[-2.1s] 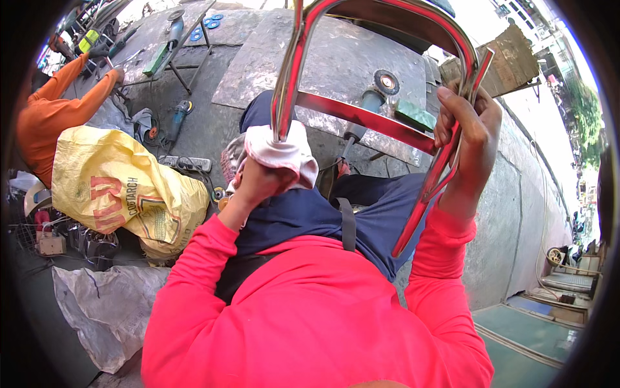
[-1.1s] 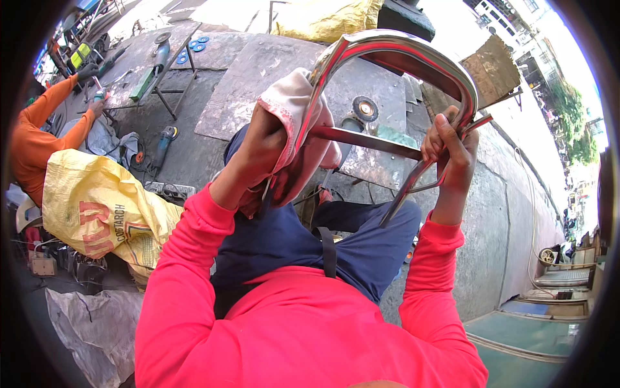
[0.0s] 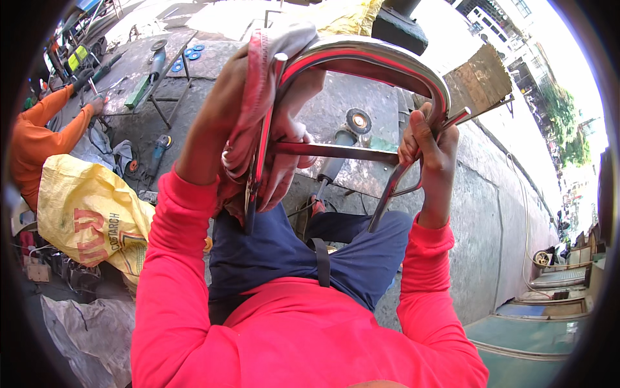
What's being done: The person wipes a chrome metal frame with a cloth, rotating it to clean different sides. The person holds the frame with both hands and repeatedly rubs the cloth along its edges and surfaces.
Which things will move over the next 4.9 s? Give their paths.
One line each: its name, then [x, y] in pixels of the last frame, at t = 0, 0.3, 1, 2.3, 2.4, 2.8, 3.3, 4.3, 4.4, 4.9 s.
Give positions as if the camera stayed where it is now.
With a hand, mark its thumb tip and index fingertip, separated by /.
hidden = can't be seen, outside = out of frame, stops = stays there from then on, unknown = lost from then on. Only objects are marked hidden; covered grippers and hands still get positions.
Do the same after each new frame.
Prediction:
chrome tubular metal frame: [344, 131] [330, 135] [343, 128] [337, 128] [339, 127] [335, 136] [341, 132] [327, 138] stops
white and pink cloth: [273, 121] [287, 122] [311, 88] [277, 104] [288, 100] [318, 109] [270, 99] [264, 164] [265, 173] [264, 170]
left hand: [291, 57]/[307, 31] [318, 42]/[338, 23] [304, 61]/[326, 38] [269, 53]/[271, 41] [287, 50]/[284, 36] [319, 49]/[324, 27] [242, 58]/[279, 30] [256, 133]/[254, 127] [248, 134]/[255, 128] [239, 112]/[249, 116]
right hand: [414, 111]/[417, 133] [399, 107]/[406, 131] [380, 109]/[392, 114] [390, 117]/[396, 119] [387, 114]/[393, 117] [382, 116]/[385, 114] [391, 123]/[406, 136] [393, 122]/[402, 139] [396, 122]/[403, 139] [397, 127]/[403, 140]

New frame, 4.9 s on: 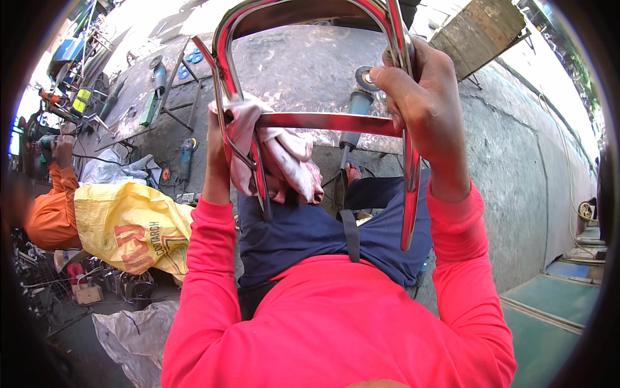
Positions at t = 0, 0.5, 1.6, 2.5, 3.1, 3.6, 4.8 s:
chrome tubular metal frame: [325, 105] [338, 111] [330, 114] [333, 115] [321, 116] [312, 119] [304, 125]
white and pink cloth: [273, 150] [288, 169] [288, 163] [280, 140] [276, 148] [272, 154] [269, 159]
left hand: [233, 102]/[244, 103] [255, 152]/[270, 140] [260, 154]/[265, 156] [242, 109]/[246, 111] [224, 114]/[230, 125] [228, 138]/[233, 130] [219, 128]/[222, 136]
right hand: [381, 73]/[395, 87] [394, 74]/[404, 86] [399, 72]/[383, 55] [384, 77]/[394, 95] [386, 88]/[405, 106] [378, 87]/[395, 98] [378, 100]/[394, 113]

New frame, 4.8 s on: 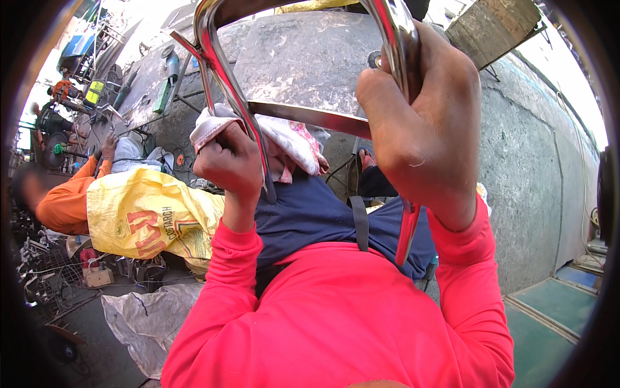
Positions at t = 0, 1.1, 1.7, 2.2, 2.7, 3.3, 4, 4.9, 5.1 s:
chrome tubular metal frame: [305, 105] [309, 105] [309, 101] [310, 98] [310, 99] [311, 93] [304, 95] [311, 94] [313, 93]
white and pink cloth: [274, 142] [271, 142] [271, 141] [265, 127] [268, 132] [271, 115] [271, 116] [274, 104] [280, 108]
left hand: [224, 111]/[228, 119] [224, 118]/[221, 114] [223, 118]/[225, 118] [208, 64]/[209, 66] [218, 91]/[217, 91] [234, 76]/[240, 83] [231, 73]/[230, 87] [227, 61]/[227, 77] [232, 72]/[233, 85]
right hand: [376, 76]/[395, 90] [375, 72]/[387, 82] [376, 70]/[388, 78] [369, 68]/[385, 77] [377, 73]/[390, 76] [377, 77]/[389, 72] [373, 85]/[391, 83] [378, 85]/[394, 79] [376, 80]/[387, 74]

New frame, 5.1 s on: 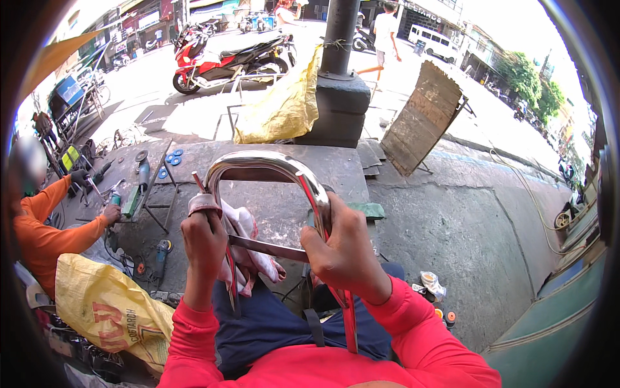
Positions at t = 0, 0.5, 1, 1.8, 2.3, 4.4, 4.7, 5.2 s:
chrome tubular metal frame: [271, 236] [256, 231] [257, 230] [243, 230] [242, 223] [247, 188] [228, 198] [217, 187]
white and pink cloth: [245, 242] [242, 247] [240, 251] [219, 255] [219, 264] [239, 251] [236, 264] [244, 266]
left hand: [210, 210]/[210, 220] [202, 201]/[201, 213] [205, 219]/[206, 226] [198, 238]/[197, 240] [208, 256]/[208, 256] [205, 217]/[209, 216] [210, 229]/[214, 234] [212, 249]/[210, 245]
right hand: [312, 229]/[319, 222] [303, 228]/[311, 219] [303, 228]/[317, 223] [295, 242]/[307, 224] [293, 242]/[307, 223] [307, 213]/[319, 203] [279, 228]/[290, 213] [280, 199]/[293, 190]

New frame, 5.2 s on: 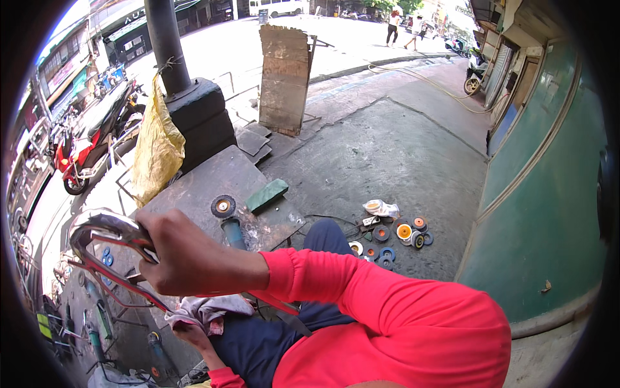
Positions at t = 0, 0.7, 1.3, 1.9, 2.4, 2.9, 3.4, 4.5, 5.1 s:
chrome tubular metal frame: [131, 267] [193, 216] [191, 236] [185, 244] [184, 247] [172, 244] [169, 237] [164, 156] [114, 296]
white and pink cloth: [208, 310] [212, 304] [205, 296] [203, 292] [204, 291] [198, 291] [197, 286] [145, 326] [200, 349]
left hand: [175, 316]/[172, 313] [176, 302]/[190, 298] [178, 269]/[181, 268] [180, 282]/[183, 282] [179, 285]/[183, 283] [163, 272]/[167, 270] [159, 266]/[162, 260] [146, 333]/[137, 318] [161, 300]/[164, 295]
right hand: [150, 254]/[154, 240] [191, 177]/[199, 178] [170, 219]/[191, 221] [160, 238]/[183, 241] [157, 248]/[178, 247] [138, 242]/[158, 240] [128, 226]/[148, 222] [146, 46]/[141, 56] [73, 273]/[92, 278]

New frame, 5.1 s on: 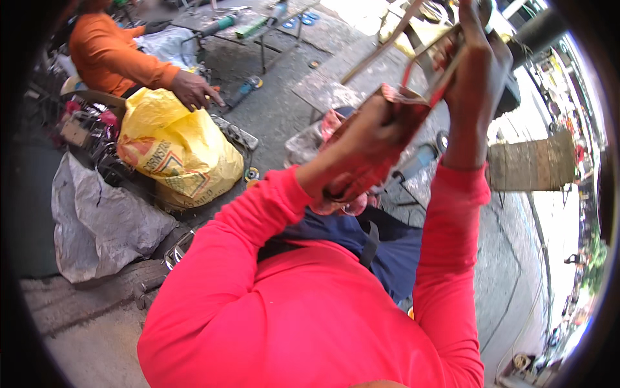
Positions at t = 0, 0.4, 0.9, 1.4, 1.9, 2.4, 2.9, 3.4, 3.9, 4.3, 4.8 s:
chrome tubular metal frame: [417, 53] [394, 65] [367, 76] [368, 96] [369, 100] [362, 87] [352, 85] [363, 98] [372, 112] [397, 91] [383, 88]
white and pink cloth: [354, 160] [340, 168] [343, 174] [327, 170] [327, 172] [313, 154] [304, 152] [330, 174] [326, 163] stops
grey abrasive disc with orange centre: hidden hidden hidden hidden hidden [395, 284] [392, 282] [431, 279] [464, 69] [265, 31] hidden
left hand: [414, 113]/[417, 116] [344, 122]/[339, 123] [351, 138]/[349, 132] [364, 153]/[356, 147] [352, 149]/[353, 148] [334, 124]/[331, 120] [324, 120]/[321, 117] [346, 151]/[341, 143] [372, 175]/[368, 168] [379, 176]/[376, 171] [376, 170]/[374, 165]
right hand: [453, 7]/[449, 33] [442, 88]/[445, 97] [454, 267]/[449, 276] [376, 293]/[380, 294] [373, 282]/[375, 284] [399, 281]/[399, 284] [394, 282]/[397, 289] [434, 278]/[436, 283] [472, 73]/[468, 80] [274, 23]/[279, 31] [277, 25]/[286, 40]

